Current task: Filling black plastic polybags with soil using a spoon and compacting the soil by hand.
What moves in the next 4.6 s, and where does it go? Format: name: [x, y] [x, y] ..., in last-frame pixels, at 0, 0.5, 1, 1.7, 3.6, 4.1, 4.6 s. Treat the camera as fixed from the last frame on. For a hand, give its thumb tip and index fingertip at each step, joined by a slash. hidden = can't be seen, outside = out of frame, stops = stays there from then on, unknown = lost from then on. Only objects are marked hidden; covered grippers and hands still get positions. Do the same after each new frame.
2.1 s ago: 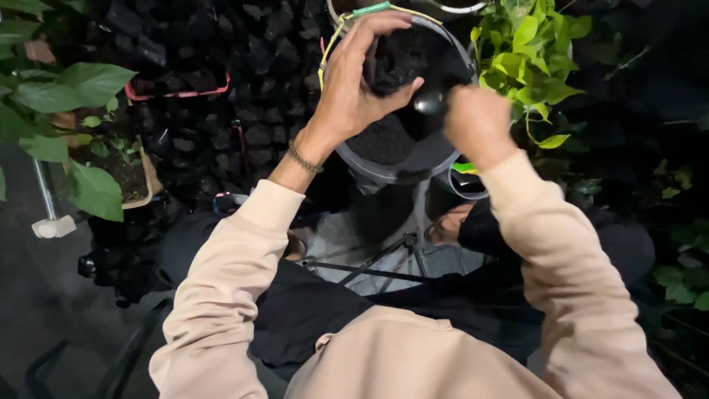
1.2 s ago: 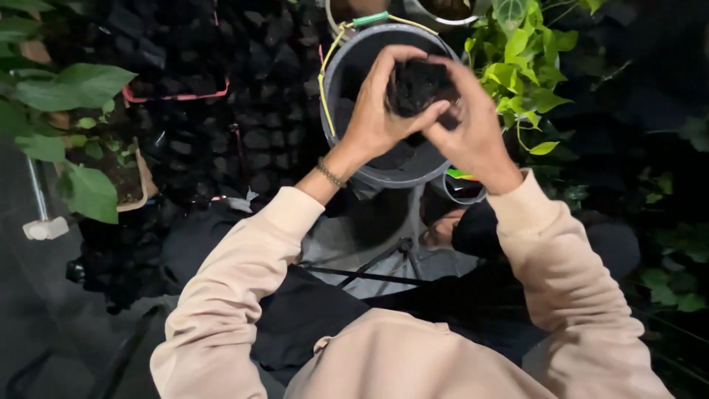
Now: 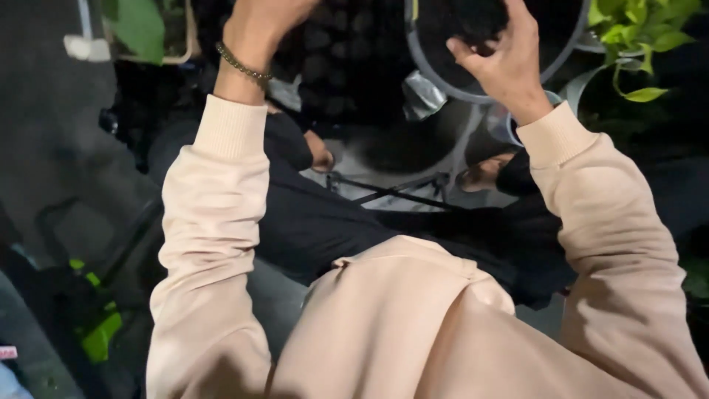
black plastic polybag: [476, 19] [401, 59] [361, 17] outside hidden hidden hidden
right hand: [449, 42]/outside [385, 75]/[400, 42] [355, 32]/outside [352, 18]/outside [502, 135]/[500, 146] [434, 144]/[435, 143] [464, 152]/[462, 150]

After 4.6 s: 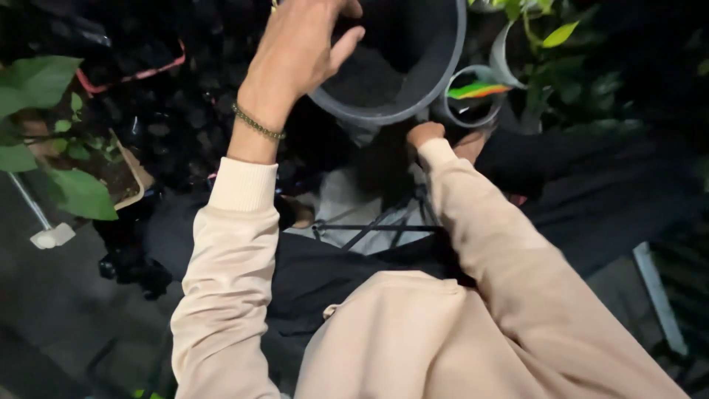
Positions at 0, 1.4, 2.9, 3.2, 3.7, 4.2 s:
left hand: [358, 31]/[352, 14] [388, 4]/[362, 21] [350, 20]/[343, 0] [355, 25]/[353, 20] [348, 33]/[351, 14] [350, 21]/outside
right hand: [416, 140]/[416, 137] outside [426, 15]/[429, 3] [427, 3]/outside [441, 11]/[438, 10] outside

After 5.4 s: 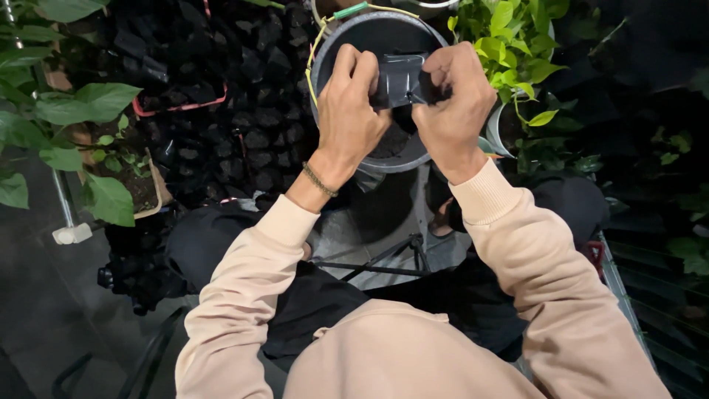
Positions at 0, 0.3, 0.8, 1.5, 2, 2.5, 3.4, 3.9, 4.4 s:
black plastic polybag: [402, 80] [402, 80] [416, 73] [403, 116] [389, 89] [394, 94] [394, 92] [385, 92] [339, 63]
left hand: [377, 89]/[366, 89] [374, 89]/[365, 93] [409, 105]/[379, 80] [402, 151]/[401, 102] [397, 112]/[386, 70] [398, 120]/[405, 74] [398, 108]/[402, 71] [399, 106]/[402, 64] [374, 65]/[328, 39]
right hand: [441, 91]/[430, 78] [435, 81]/[428, 75] [457, 81]/[449, 66] [431, 108]/[421, 92] [390, 121]/[411, 98] [392, 119]/[396, 121] [382, 118]/[406, 123] [364, 141]/[386, 116] [402, 120]/[417, 118]

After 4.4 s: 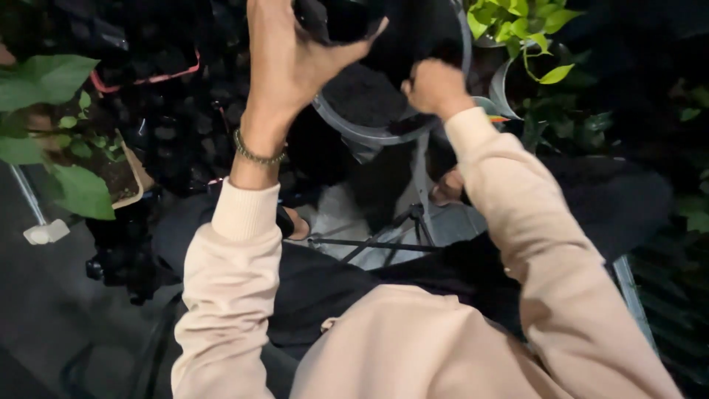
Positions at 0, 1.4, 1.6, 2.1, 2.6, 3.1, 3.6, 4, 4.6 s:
black plastic polybag: [338, 19] [337, 14] [338, 4] [339, 9] [341, 18] [336, 8] [364, 8] [390, 27] [402, 34]
metal spoon: hidden hidden hidden hidden hidden [387, 89] [450, 43] [495, 26] [435, 30]
left hand: [381, 20]/outside [371, 41]/outside [369, 33]/outside [365, 52]/outside [375, 47]/outside [379, 26]/outside [391, 38]/outside [399, 57]/outside [424, 59]/[413, 3]
right hand: [404, 82]/[419, 79] [405, 78]/[409, 77] [389, 68]/[393, 62] [396, 83]/[403, 77] [396, 101]/[406, 95] [385, 96]/[393, 87] [464, 46]/[457, 43] [511, 19]/[510, 21] [457, 36]/[449, 33]

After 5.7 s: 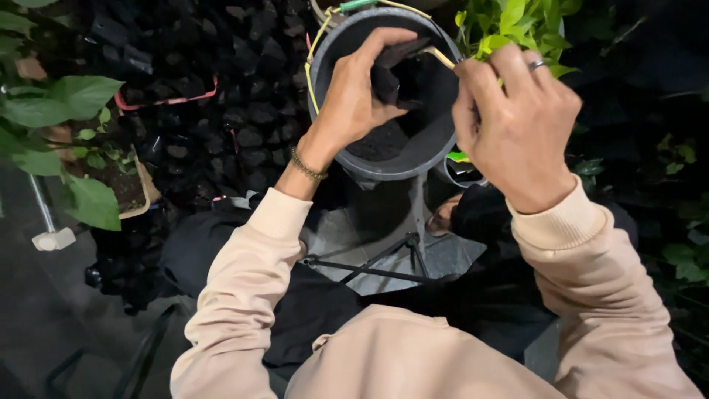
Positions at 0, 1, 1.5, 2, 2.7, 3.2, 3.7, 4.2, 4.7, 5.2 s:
black plastic polybag: [398, 75] [372, 53] hidden hidden [379, 76] [392, 86] [381, 77] [384, 79] [384, 76] [392, 89]
metal spoon: [441, 58] [485, 37] [429, 95] [402, 122] [479, 80] [434, 86] [429, 60] [433, 55] [434, 74] [427, 73]
left hand: [413, 101]/[410, 40] [400, 74]/[376, 20] unknown
right hand: [476, 71]/[465, 77] [511, 54]/[505, 58] [404, 143]/[413, 129] [410, 123]/[404, 121] [493, 75]/[495, 75] [446, 88]/[441, 86] [465, 68]/[452, 69] [466, 71]/[456, 75] [456, 76]/[464, 97] [457, 81]/[445, 79]

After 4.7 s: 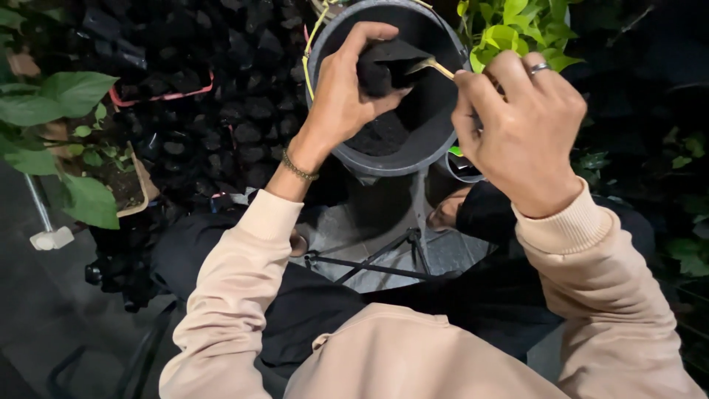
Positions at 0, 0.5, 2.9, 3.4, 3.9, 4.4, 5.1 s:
black plastic polybag: [387, 69] [395, 82] hidden [392, 80] [400, 90] [395, 79] [392, 75]
metal spoon: [439, 68] [431, 66] [427, 82] [499, 83] [428, 81] [432, 90] [446, 76]
left hand: [407, 88]/[393, 36] [415, 112]/[411, 47] unknown
right hand: [462, 70]/[470, 92] [463, 74]/[451, 72] [439, 87]/[429, 79] [512, 84]/[513, 84] [452, 89]/[444, 90] [467, 95]/[454, 102] [480, 80]/[471, 91]

